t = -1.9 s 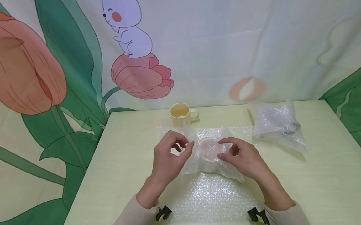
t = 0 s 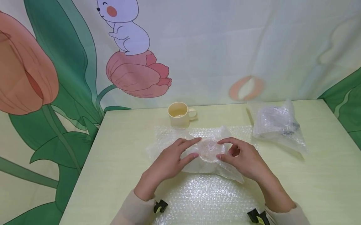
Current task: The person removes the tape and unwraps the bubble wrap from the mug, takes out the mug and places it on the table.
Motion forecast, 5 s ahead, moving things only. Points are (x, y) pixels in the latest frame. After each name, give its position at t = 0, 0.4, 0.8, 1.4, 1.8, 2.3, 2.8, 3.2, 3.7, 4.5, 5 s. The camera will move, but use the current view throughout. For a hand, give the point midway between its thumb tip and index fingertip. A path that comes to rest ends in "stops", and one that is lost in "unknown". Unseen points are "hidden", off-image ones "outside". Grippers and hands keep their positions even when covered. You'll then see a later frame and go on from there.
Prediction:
right hand: (209, 146) (209, 147) (209, 147) (209, 147) (209, 146) (209, 146) (209, 149) (211, 148) (218, 144) (227, 139) (220, 144)

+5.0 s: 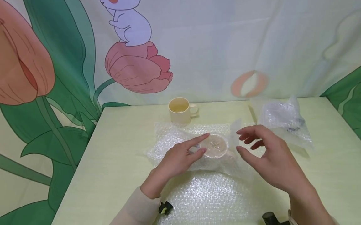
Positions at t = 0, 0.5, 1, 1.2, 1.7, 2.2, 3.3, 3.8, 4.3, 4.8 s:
right hand: (225, 139) (202, 150) (212, 143) (217, 141) (228, 141) (226, 143) (228, 147) (231, 145) (235, 144) (237, 144)

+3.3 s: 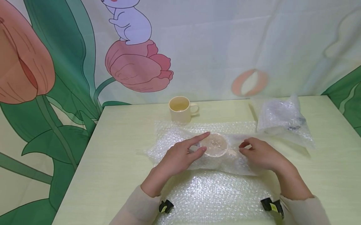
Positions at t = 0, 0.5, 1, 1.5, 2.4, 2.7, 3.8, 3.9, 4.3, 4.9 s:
right hand: (229, 146) (232, 144) (236, 143) (238, 143) (238, 142) (238, 142) (231, 145) (229, 146) (225, 145) (220, 140)

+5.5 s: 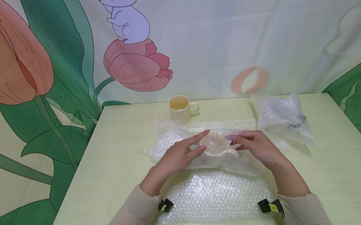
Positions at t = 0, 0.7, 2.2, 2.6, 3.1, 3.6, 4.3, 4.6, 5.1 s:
right hand: (219, 135) (223, 130) (225, 125) (227, 127) (228, 129) (229, 130) unknown

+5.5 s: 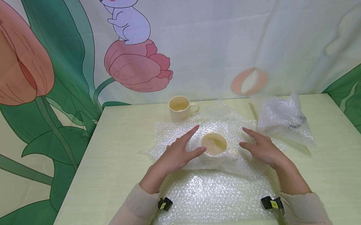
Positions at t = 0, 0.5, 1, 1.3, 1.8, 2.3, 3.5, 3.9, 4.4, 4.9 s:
clear bubble wrap sheet: (214, 144) (214, 144) (215, 144) (215, 145) (215, 145) (215, 145) (214, 146) (215, 146) (214, 149) (214, 153)
left hand: (196, 133) (197, 134) (197, 134) (196, 135) (194, 145) (195, 146) (194, 145) (192, 145) (195, 147) (193, 154)

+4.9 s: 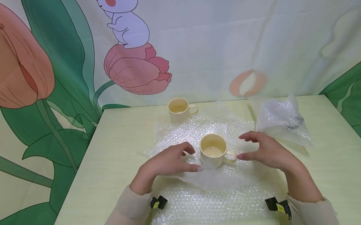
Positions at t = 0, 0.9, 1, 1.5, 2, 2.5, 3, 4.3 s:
clear bubble wrap sheet: (213, 154) (213, 160) (213, 161) (213, 162) (214, 164) (215, 166) stops
left hand: (192, 155) (193, 169) (193, 170) (194, 175) (195, 179) (196, 182) stops
right hand: (227, 144) (228, 147) (229, 147) (229, 147) (228, 149) (229, 149) (225, 139) (206, 134)

